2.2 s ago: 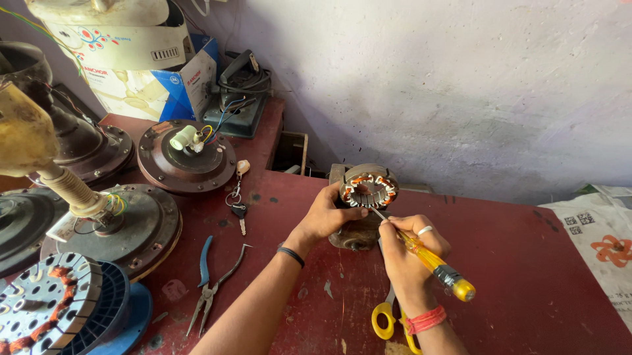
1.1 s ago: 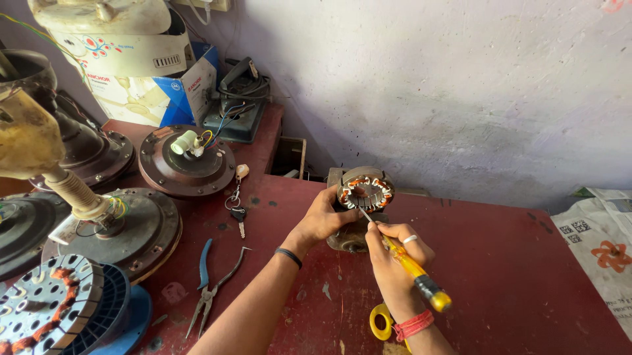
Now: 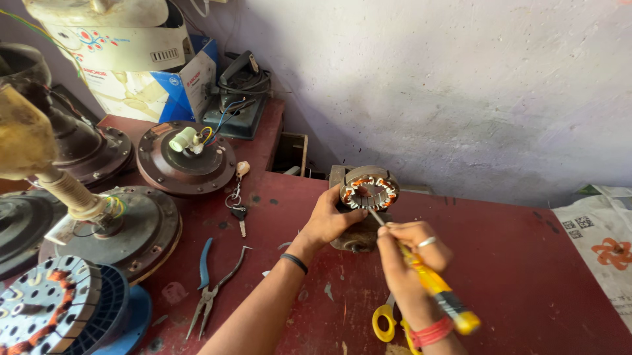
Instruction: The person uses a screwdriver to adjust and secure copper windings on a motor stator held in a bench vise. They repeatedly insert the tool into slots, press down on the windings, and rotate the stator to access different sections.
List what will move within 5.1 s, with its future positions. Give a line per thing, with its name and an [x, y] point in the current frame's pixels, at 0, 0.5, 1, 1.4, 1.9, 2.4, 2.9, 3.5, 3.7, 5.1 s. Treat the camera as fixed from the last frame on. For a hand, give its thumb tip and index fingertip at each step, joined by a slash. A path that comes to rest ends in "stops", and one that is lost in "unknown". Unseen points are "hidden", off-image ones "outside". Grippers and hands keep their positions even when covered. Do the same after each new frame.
yellow-handled screwdriver: [423, 271] [426, 258] [423, 261] [425, 252] [473, 237] [471, 173] [437, 133] [386, 132] [377, 135] [363, 165]
right hand: [384, 229]/[391, 233] [387, 225]/[397, 230] [386, 228]/[397, 237] [387, 222]/[398, 228] [421, 212]/[429, 215] [431, 166]/[436, 161] [412, 144]/[409, 151] [369, 158]/[371, 163] [364, 162]/[367, 166] [362, 177]/[361, 185]

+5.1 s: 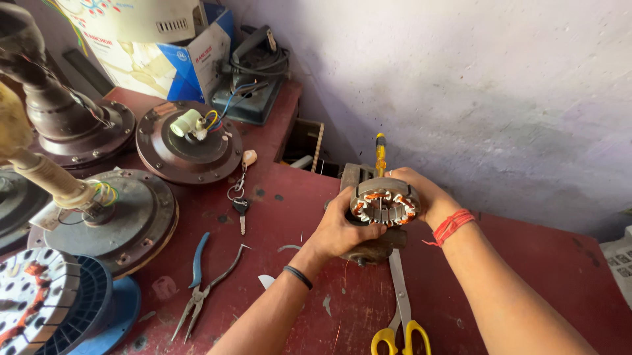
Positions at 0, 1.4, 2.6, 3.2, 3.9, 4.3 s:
yellow-handled screwdriver: [381, 170] [441, 264] [444, 283] stops
left hand: [383, 230]/[376, 198] [382, 235]/[380, 210] [316, 331]/outside [363, 245]/[358, 274] [357, 170]/[365, 186] [367, 172]/[376, 194]
right hand: [378, 182]/[377, 191] [437, 282]/[446, 279] [369, 250]/[370, 240] [379, 237]/[383, 235] [385, 227]/[384, 230] [371, 238]/[374, 249]

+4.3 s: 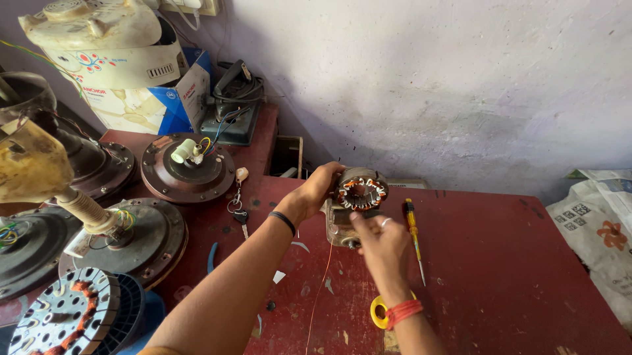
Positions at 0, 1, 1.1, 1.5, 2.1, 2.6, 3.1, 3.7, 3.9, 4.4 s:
yellow-handled screwdriver: [415, 240] [415, 240] [415, 240] [415, 240] [415, 240] [415, 240] [415, 240] [400, 229] [433, 188] [423, 202]
thin copper wire: [319, 292] hidden hidden hidden [343, 312] [352, 320] hidden hidden hidden hidden
left hand: [342, 165]/[353, 182] [334, 178]/[348, 187] [332, 184]/[342, 189] [362, 214]/[359, 198] [365, 216]/[358, 196] [364, 215]/[357, 196] stops
right hand: [354, 215]/[359, 225] [349, 225]/[344, 234] [350, 227]/[345, 235] [346, 230]/[341, 236] [344, 240]/[341, 247] [342, 260]/[341, 267] [417, 244]/[432, 235] [399, 241]/[399, 246] [404, 215]/[407, 214] [380, 204]/[385, 202]

